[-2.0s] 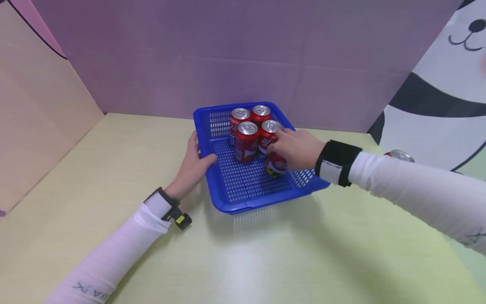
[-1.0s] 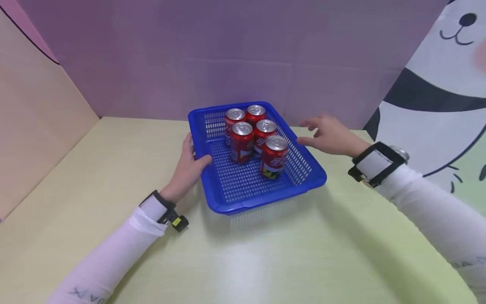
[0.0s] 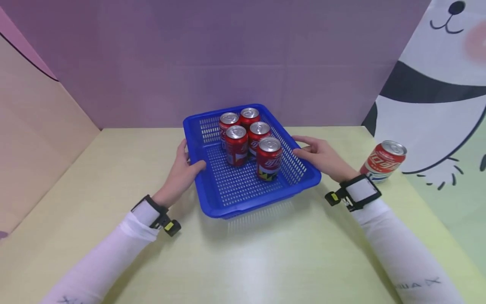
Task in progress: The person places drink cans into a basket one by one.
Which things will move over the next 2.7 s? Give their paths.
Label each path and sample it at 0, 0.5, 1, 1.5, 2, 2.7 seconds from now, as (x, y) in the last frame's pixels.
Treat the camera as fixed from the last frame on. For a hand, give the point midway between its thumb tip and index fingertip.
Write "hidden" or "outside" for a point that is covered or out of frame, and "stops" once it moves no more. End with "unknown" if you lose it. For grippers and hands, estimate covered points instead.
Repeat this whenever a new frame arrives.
red cola can with white and blue band: (383, 161) (383, 161) (383, 161) (381, 167) (369, 160) (314, 112)
right hand: (293, 145) (306, 137) (368, 135) (372, 156) (361, 151) (301, 105)

